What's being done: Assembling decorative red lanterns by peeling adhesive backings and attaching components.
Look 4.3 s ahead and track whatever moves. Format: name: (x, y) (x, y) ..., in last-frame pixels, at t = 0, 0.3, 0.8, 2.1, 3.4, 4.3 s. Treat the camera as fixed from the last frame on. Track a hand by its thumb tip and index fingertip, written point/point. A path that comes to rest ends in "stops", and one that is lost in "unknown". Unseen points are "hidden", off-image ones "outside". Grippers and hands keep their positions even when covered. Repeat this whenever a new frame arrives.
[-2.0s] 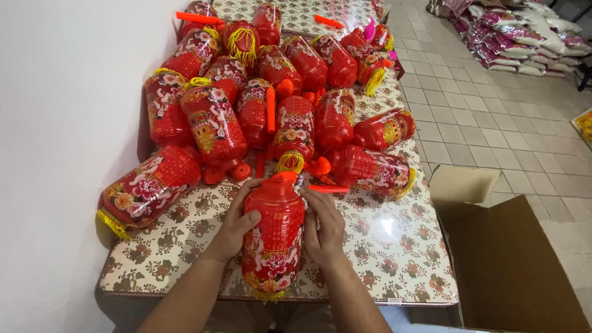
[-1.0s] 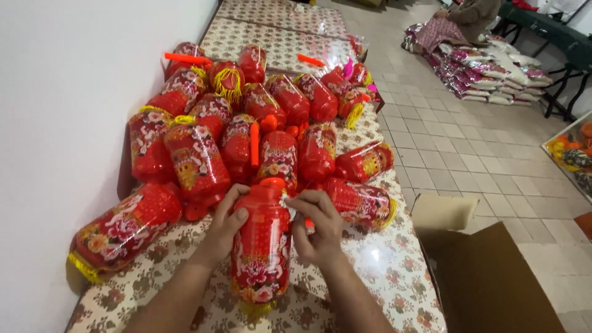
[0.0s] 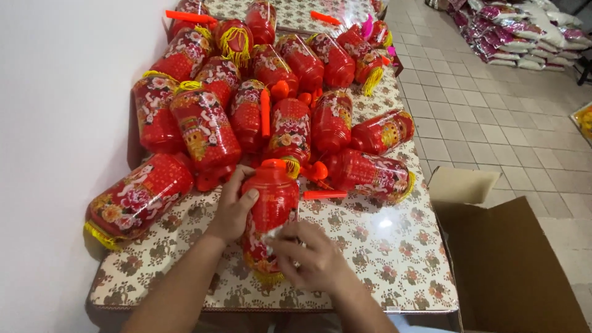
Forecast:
red decorated lantern with yellow tassel: (270, 220) (271, 241) (264, 271) (263, 281) (263, 258) (259, 261)
small white tissue wad: (271, 238) (284, 238) (278, 236) (290, 232) (271, 238) (272, 253)
left hand: (258, 189)/(261, 181) (260, 213)/(262, 201) (244, 241)/(250, 221) (233, 245)/(256, 227) (241, 239)/(253, 202) (233, 240)/(260, 221)
right hand: (280, 244)/(268, 245) (288, 245)/(281, 237) (287, 236)/(278, 229) (295, 241)/(287, 224) (282, 249)/(268, 244) (279, 261)/(272, 256)

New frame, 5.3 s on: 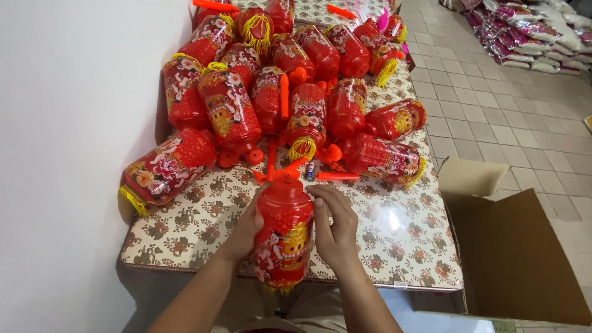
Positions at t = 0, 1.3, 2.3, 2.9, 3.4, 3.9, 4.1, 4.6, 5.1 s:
red decorated lantern with yellow tassel: (283, 231) (279, 226) (279, 227) (280, 224) (279, 230) (269, 223) (273, 229) (274, 232) (282, 236)
small white tissue wad: (311, 195) hidden (309, 196) (312, 201) (314, 205) (296, 220) (289, 226) (286, 217) (307, 199)
left hand: (270, 216)/(281, 181) (265, 210)/(269, 178) (267, 217)/(270, 180) (262, 208)/(270, 178) (258, 207)/(275, 185) (245, 196)/(269, 193) (246, 198)/(267, 192) (255, 200)/(275, 191) (270, 217)/(280, 183)
right hand: (323, 199)/(308, 191) (310, 214)/(311, 188) (312, 211)/(312, 190) (299, 262)/(310, 219) (310, 215)/(318, 181) (294, 246)/(293, 208) (298, 239)/(298, 213) (303, 223)/(287, 213) (319, 209)/(306, 195)

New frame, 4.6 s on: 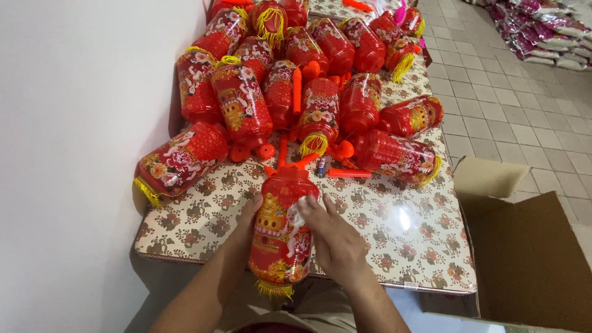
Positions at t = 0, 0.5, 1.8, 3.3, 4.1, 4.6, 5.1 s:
small white tissue wad: (297, 215) (318, 197) (319, 199) (319, 198) (317, 192) (310, 209) (308, 212)
left hand: (265, 196)/(285, 188) (281, 214)/(291, 179) (284, 230)/(288, 182) (276, 207)/(292, 186) (269, 198)/(292, 186) (263, 194)/(287, 186) (262, 194)/(286, 183)
right hand: (313, 222)/(297, 211) (330, 207)/(317, 193) (331, 203)/(320, 191) (318, 213)/(327, 198) (323, 207)/(320, 192) (308, 221)/(312, 212) (309, 224)/(314, 209)

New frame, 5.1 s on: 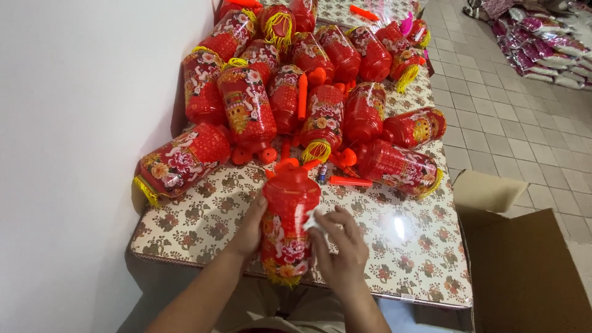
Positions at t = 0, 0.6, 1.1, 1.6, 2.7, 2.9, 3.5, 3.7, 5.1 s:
red decorated lantern with yellow tassel: (289, 227) (296, 229) (296, 231) (296, 230) (308, 208) (304, 207) (306, 205) (305, 213) (295, 226)
small white tissue wad: (311, 218) (317, 219) (326, 202) (309, 209) (306, 224) (320, 228) (324, 215) (328, 207) hidden
left hand: (265, 198)/(290, 188) (296, 237)/(289, 181) (287, 227)/(289, 179) (298, 251)/(294, 187) (314, 237)/(286, 194) (313, 242)/(281, 188) (271, 202)/(287, 183) (273, 203)/(289, 179) (262, 190)/(287, 177)
right hand: (311, 230)/(317, 215) (314, 228)/(320, 219) (329, 212)/(330, 204) (309, 216)/(307, 209) (308, 235)/(301, 239) (314, 238)/(311, 242) (335, 218)/(328, 213) (340, 212)/(334, 203) (302, 233)/(331, 185)

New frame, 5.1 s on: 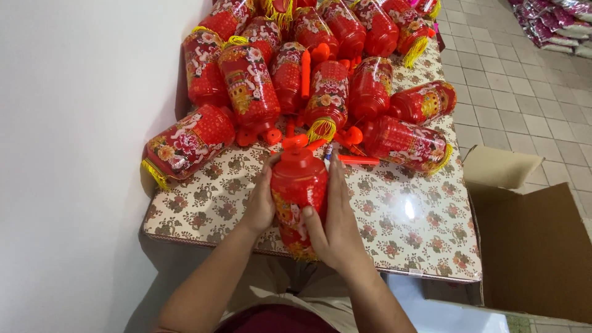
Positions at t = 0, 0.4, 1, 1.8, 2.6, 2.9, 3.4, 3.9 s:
red decorated lantern with yellow tassel: (299, 202) (299, 198) (294, 209) stops
small white tissue wad: hidden hidden hidden (313, 195) (318, 181) (314, 183) (308, 187) (313, 184)
left hand: (266, 168)/(290, 155) (289, 186)/(292, 160) (273, 180)/(296, 162) (272, 179)/(302, 165) (270, 193)/(294, 164) (268, 188)/(288, 161) (281, 194)/(296, 162) (282, 195)/(290, 162)
right hand: (306, 207)/(334, 160) (299, 215)/(331, 168) (329, 211)/(319, 178) (313, 204)/(314, 180) (314, 204)/(323, 162) (322, 206)/(320, 169) (320, 199)/(311, 181) (319, 203)/(319, 174)

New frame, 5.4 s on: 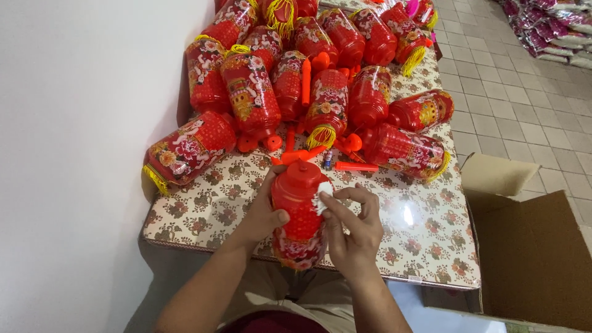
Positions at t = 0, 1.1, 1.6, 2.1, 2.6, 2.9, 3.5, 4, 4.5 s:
small white tissue wad: (323, 196) (326, 190) (322, 189) (315, 190) (319, 188) (324, 182) stops
left hand: (286, 216)/(294, 170) (277, 195)/(291, 164) (279, 192)/(298, 165) (286, 192)/(298, 164) (285, 194)/(296, 157) (283, 193)/(295, 159) (283, 195)/(298, 164) (286, 196)/(295, 160) (287, 195)/(296, 159)
right hand: (329, 208)/(325, 197) (332, 198)/(329, 186) (330, 198)/(327, 186) (321, 199)/(319, 188) (329, 199)/(320, 185) (336, 198)/(326, 180) (326, 201)/(327, 175) (324, 200)/(327, 175) (319, 203)/(327, 176)

